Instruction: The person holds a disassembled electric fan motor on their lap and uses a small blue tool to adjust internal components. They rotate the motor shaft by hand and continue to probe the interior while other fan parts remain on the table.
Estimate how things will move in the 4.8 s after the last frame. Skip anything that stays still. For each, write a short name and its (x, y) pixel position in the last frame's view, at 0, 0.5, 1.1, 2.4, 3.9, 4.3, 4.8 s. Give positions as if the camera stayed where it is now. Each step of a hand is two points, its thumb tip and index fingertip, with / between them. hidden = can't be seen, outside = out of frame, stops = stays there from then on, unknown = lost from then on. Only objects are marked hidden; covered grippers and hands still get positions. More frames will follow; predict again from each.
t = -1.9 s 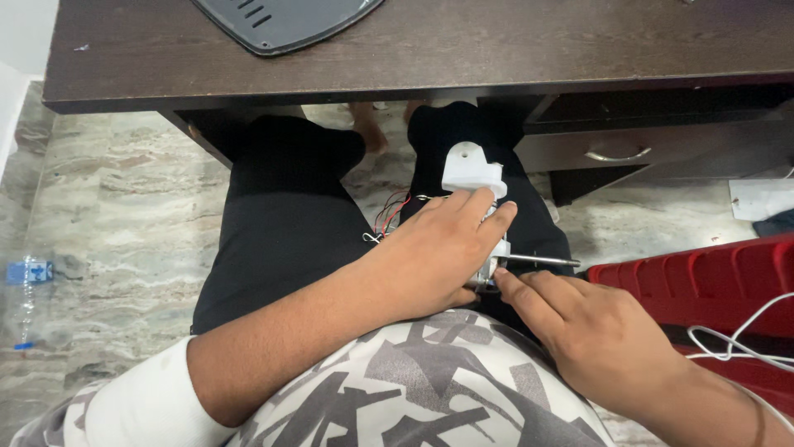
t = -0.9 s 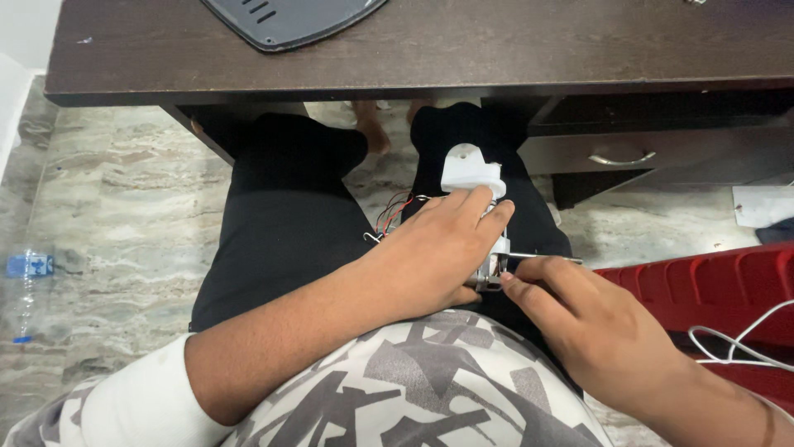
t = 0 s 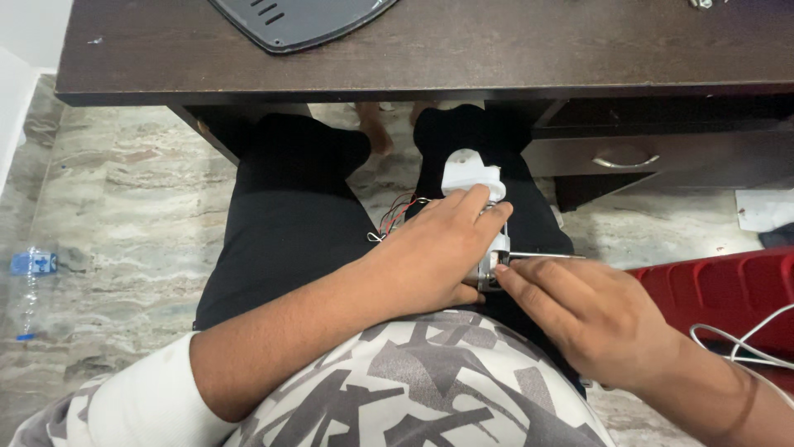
fan motor with shaft and white bracket: (480, 246) (486, 249) (493, 249) (437, 226) (418, 233) (426, 214) (431, 216)
left hand: (484, 301)/(507, 206) (488, 303)/(512, 208) (485, 299)/(521, 208) (439, 247)/(446, 175) (398, 192)/(441, 184) (411, 202)/(427, 195) (424, 212)/(431, 198)
right hand: (526, 301)/(501, 266) (526, 303)/(508, 281) (509, 288)/(514, 290) (532, 261)/(530, 230) (430, 257)/(435, 228) (446, 222)/(440, 209) (456, 220)/(456, 185)

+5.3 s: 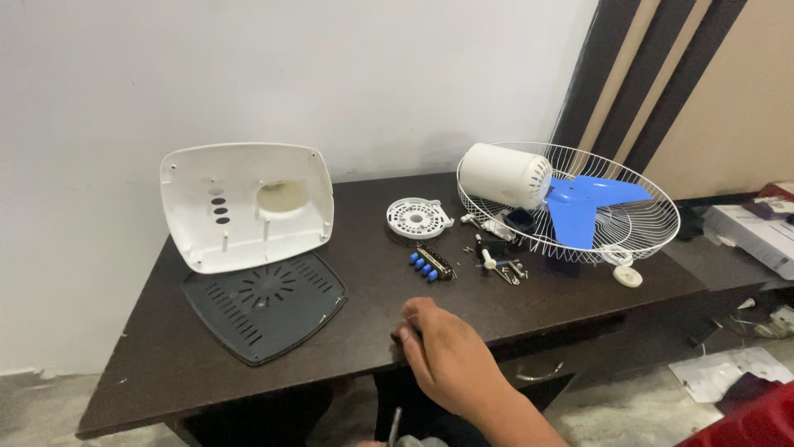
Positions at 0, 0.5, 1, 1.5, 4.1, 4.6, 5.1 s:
fan motor with shaft and white bracket: (397, 440) (402, 442) outside outside hidden hidden hidden
small blue tool: hidden (374, 294) (397, 312) stops
left hand: (378, 436)/(383, 414) (378, 443)/(385, 415) outside/(375, 431) outside unknown
right hand: (406, 336)/(408, 312) (379, 309)/(382, 281) outside/(399, 428) outside (477, 300)/(480, 288) (501, 290)/(515, 272) (503, 308)/(506, 291)

